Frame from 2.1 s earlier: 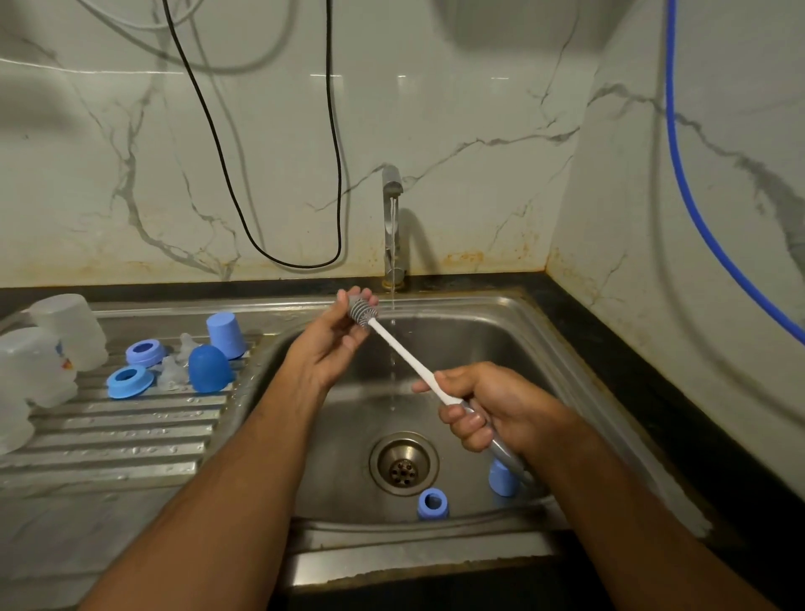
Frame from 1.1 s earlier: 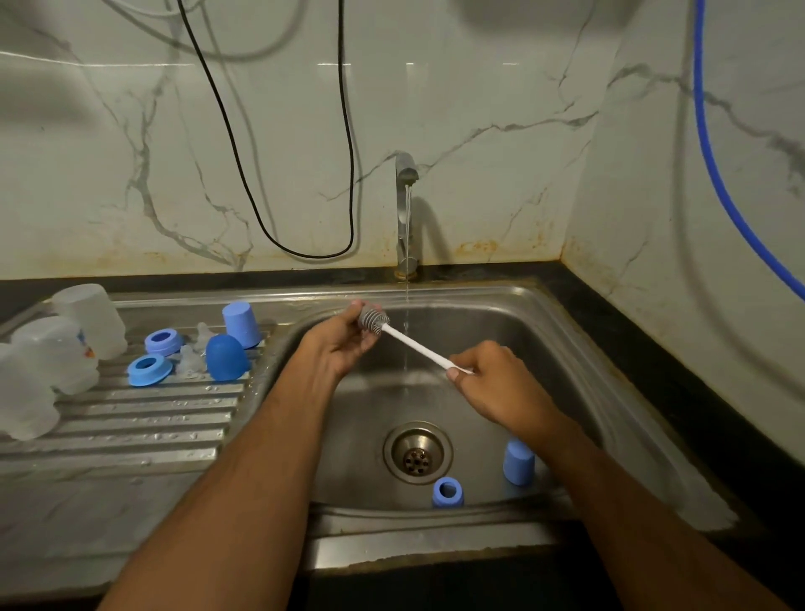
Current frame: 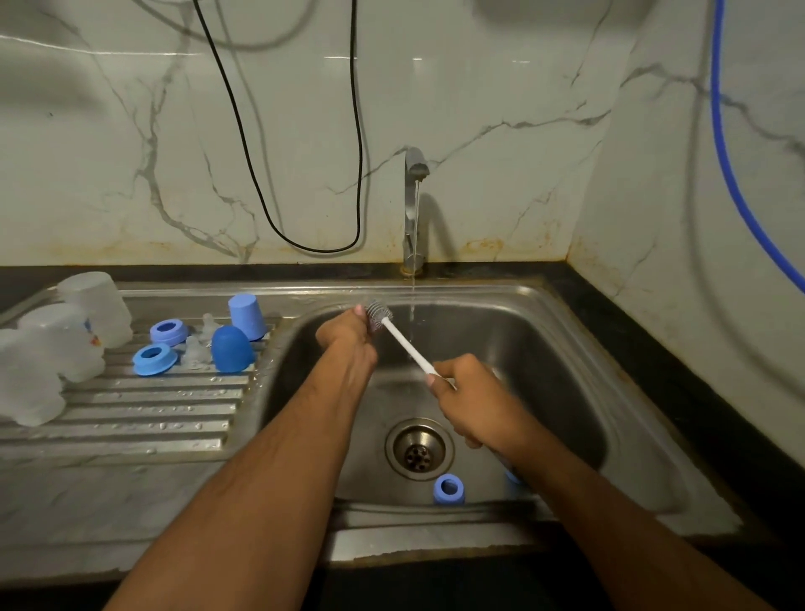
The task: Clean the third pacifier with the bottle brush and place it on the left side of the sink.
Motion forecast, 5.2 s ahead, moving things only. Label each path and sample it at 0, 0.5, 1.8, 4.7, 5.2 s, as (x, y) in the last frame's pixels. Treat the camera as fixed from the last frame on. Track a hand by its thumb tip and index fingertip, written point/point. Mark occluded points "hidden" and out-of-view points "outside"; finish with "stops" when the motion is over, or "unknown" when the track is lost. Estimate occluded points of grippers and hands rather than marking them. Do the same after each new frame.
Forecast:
white and grey bottle brush: (426, 367) (426, 374) (463, 353) (420, 375) (422, 365)
left hand: (372, 309)/(370, 312) (359, 307)/(359, 310) (426, 414)/(427, 410) (370, 314)/(363, 324) (365, 328)/(368, 321)
right hand: (431, 371)/(424, 380) (430, 378)/(422, 386) (469, 362)/(459, 371) (421, 381)/(419, 391) (422, 367)/(423, 374)

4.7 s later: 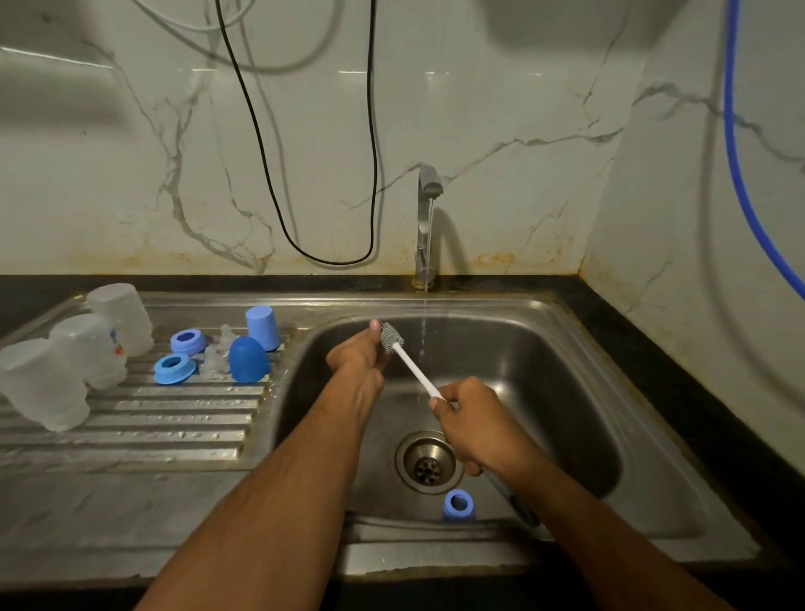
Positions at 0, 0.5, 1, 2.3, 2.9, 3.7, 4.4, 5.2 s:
white and grey bottle brush: (431, 389) (434, 380) (446, 381) (451, 381) (453, 384) (458, 380) (464, 379) (469, 393)
clear silicone bottle nipple: (382, 340) (387, 334) (391, 337) (383, 337) (389, 330) (396, 308) (397, 331) (379, 330)
left hand: (383, 327)/(376, 337) (378, 340)/(381, 334) (387, 332)/(388, 328) (378, 339)/(379, 326) (387, 322)/(396, 323) (394, 301)/(406, 304) (394, 316)/(404, 326) (383, 315)/(390, 318)
right hand: (433, 395)/(431, 405) (434, 381)/(435, 388) (447, 388)/(445, 408) (451, 388)/(450, 408) (467, 386)/(455, 401) (467, 382)/(444, 388) (475, 387)/(467, 399) (481, 398)/(454, 409)

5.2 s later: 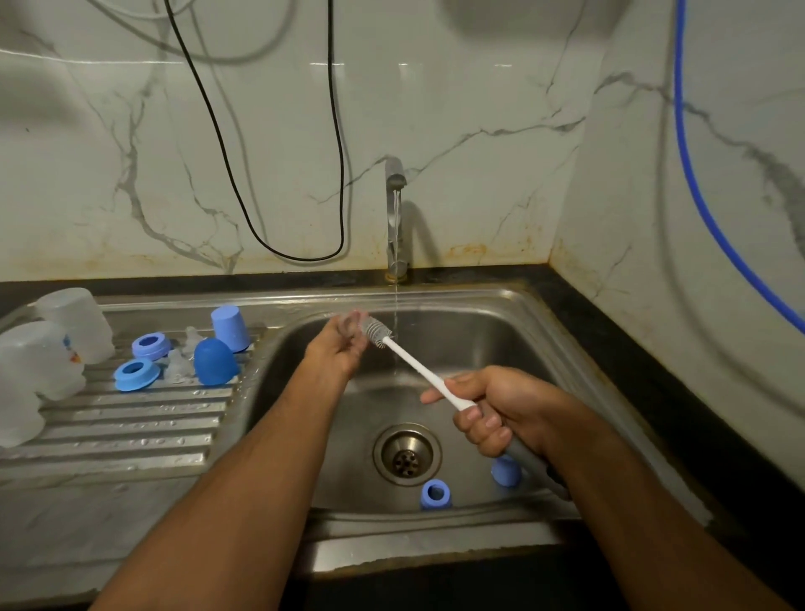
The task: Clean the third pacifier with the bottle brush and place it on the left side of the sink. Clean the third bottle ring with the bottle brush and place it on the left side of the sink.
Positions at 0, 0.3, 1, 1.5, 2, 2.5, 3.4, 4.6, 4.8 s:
white and grey bottle brush: (439, 384) (471, 358) (469, 354) (468, 354) (463, 360) (434, 372) (293, 357) (416, 361) (476, 368)
clear silicone bottle nipple: (351, 325) (376, 329) (395, 331) (398, 336) (397, 330) (370, 327) (146, 403) (155, 409) (155, 409)
left hand: (354, 310)/(362, 313) (369, 327)/(376, 324) (395, 338)/(402, 339) (394, 325)/(405, 321) (395, 328)/(400, 327) (372, 320)/(362, 317) (152, 409)/(144, 385) (288, 351)/(282, 334) (384, 369)/(378, 354)
right hand: (451, 389)/(425, 400) (478, 367)/(461, 376) (476, 361)/(460, 371) (476, 361)/(460, 372) (467, 373)/(455, 377) (445, 380)/(443, 402) (304, 366)/(299, 398) (426, 370)/(419, 392) (486, 382)/(485, 404)

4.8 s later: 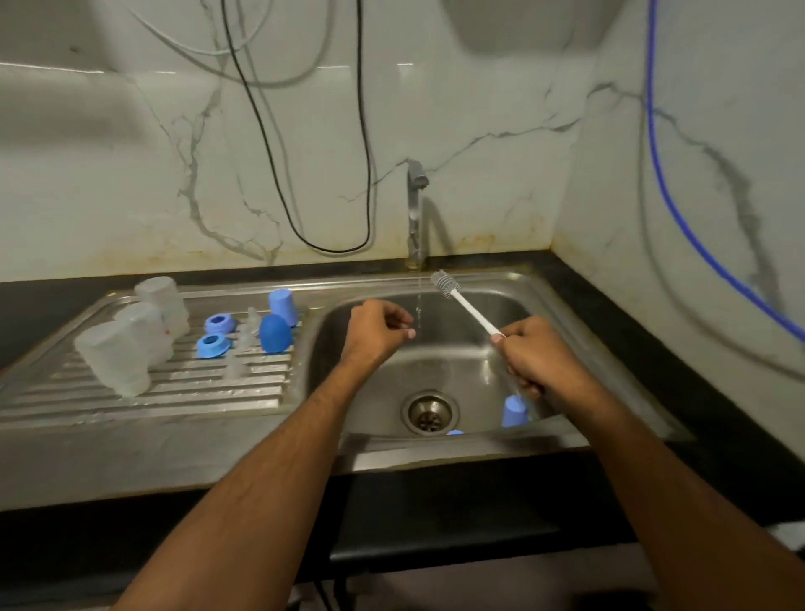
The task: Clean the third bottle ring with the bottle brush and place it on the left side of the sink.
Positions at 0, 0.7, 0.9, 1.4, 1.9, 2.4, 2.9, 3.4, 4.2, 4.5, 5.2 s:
white and grey bottle brush: (491, 329) (528, 324) (529, 326) (529, 326) (514, 338) (474, 322) (463, 335) (449, 326) (441, 344) (453, 329) (448, 338)
light blue bottle cap: (514, 411) (514, 411) (523, 414) (493, 367) (423, 310) (398, 309) (381, 311) (397, 305) stops
left hand: (415, 335)/(409, 323) (510, 409)/(513, 386) (515, 421)/(522, 398) (488, 373)/(491, 357) (424, 311)/(413, 299) (393, 300)/(388, 298) (372, 305)/(375, 312) (395, 294)/(396, 301) (388, 296)/(394, 301) (396, 291)/(401, 299) (391, 291)/(394, 296)
right hand: (499, 339)/(498, 356) (536, 330)/(528, 342) (534, 329)/(526, 337) (534, 332)/(527, 343) (519, 341)/(520, 361) (480, 327)/(481, 342) (463, 336)/(463, 337) (462, 342)/(453, 316) (445, 347)/(443, 351) (461, 332)/(463, 345) (451, 337)/(448, 343)

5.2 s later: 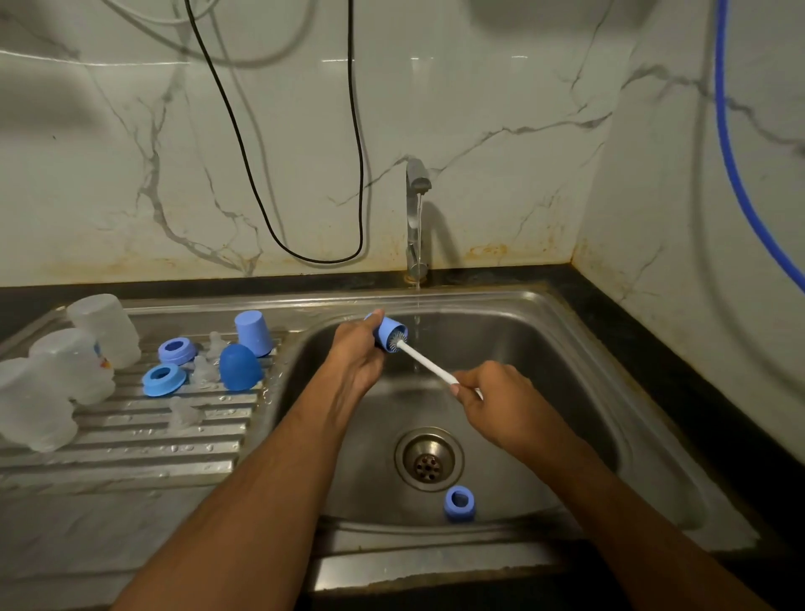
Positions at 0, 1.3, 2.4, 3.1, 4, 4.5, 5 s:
white and grey bottle brush: (450, 379) (457, 367) (457, 374) (452, 361) (444, 367) (452, 367) (442, 361)
light blue bottle cap: (389, 333) (383, 334) (389, 337) (391, 327) (371, 324) (375, 323) (386, 328)
left hand: (383, 315)/(387, 319) (376, 318)/(379, 325) (385, 321)/(385, 327) (382, 309)/(383, 317) (368, 310)/(369, 315) (369, 321)/(371, 321) (378, 308)/(386, 318)
right hand: (454, 380)/(450, 385) (461, 368)/(456, 366) (462, 375)/(457, 373) (457, 365)/(455, 357) (451, 369)/(446, 359) (457, 371)/(453, 360) (446, 365)/(442, 357)

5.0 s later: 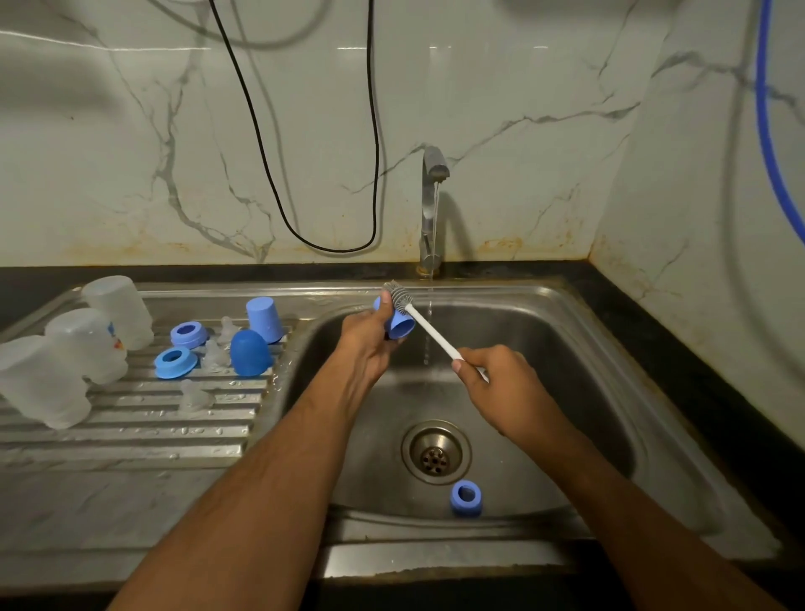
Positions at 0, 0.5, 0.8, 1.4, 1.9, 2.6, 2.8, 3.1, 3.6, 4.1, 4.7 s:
white and grey bottle brush: (454, 354) (453, 355) (458, 349) (459, 351) (461, 367) (468, 350) (471, 359) (470, 367) (497, 358) (518, 349) (511, 349)
light blue bottle cap: (398, 319) (394, 319) (400, 316) (405, 320) (388, 308) (405, 319) (389, 314) (391, 319) (404, 325) (433, 314) (428, 325)
left hand: (390, 298)/(397, 309) (387, 314)/(387, 310) (392, 315)/(391, 311) (402, 308)/(404, 310) (379, 302)/(383, 305) (408, 320)/(404, 304) (395, 317)/(390, 299) (397, 321)/(393, 304) (405, 320)/(403, 313) (440, 314)/(424, 295) (428, 321)/(413, 313)
right hand: (458, 358)/(454, 350) (458, 360)/(455, 349) (464, 353)/(459, 347) (462, 355)/(458, 350) (465, 370)/(457, 366) (471, 352)/(471, 342) (475, 361)/(472, 351) (474, 367)/(471, 357) (505, 361)/(499, 366) (520, 354)/(516, 358) (519, 350)/(521, 352)

